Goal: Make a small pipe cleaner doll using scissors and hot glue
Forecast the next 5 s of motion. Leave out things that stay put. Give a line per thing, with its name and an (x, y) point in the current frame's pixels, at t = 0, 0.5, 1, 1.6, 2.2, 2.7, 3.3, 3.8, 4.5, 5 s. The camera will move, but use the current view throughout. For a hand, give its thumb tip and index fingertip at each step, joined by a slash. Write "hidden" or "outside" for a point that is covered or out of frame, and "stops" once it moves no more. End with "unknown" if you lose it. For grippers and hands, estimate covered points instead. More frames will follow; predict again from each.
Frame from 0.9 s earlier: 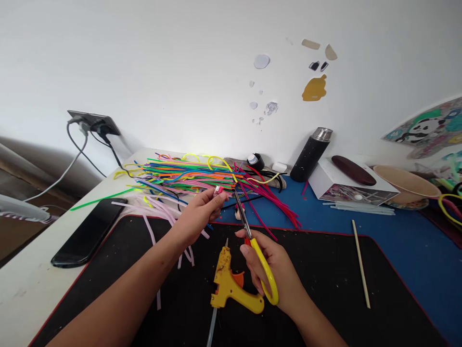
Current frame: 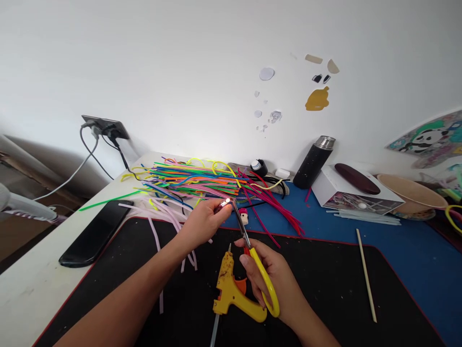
small pink and white pipe cleaner doll piece: (225, 202) (225, 201) (225, 204) (220, 199) (225, 204) (225, 205) (224, 205) (225, 205) (226, 205) (213, 193)
left hand: (233, 206)/(217, 216) (231, 204)/(216, 215) (234, 207)/(218, 216) (233, 203)/(219, 211) (238, 205)/(220, 216) (233, 208)/(219, 217) (232, 209)/(219, 217) (233, 209)/(221, 218) (233, 209)/(220, 218) (228, 193)/(226, 197)

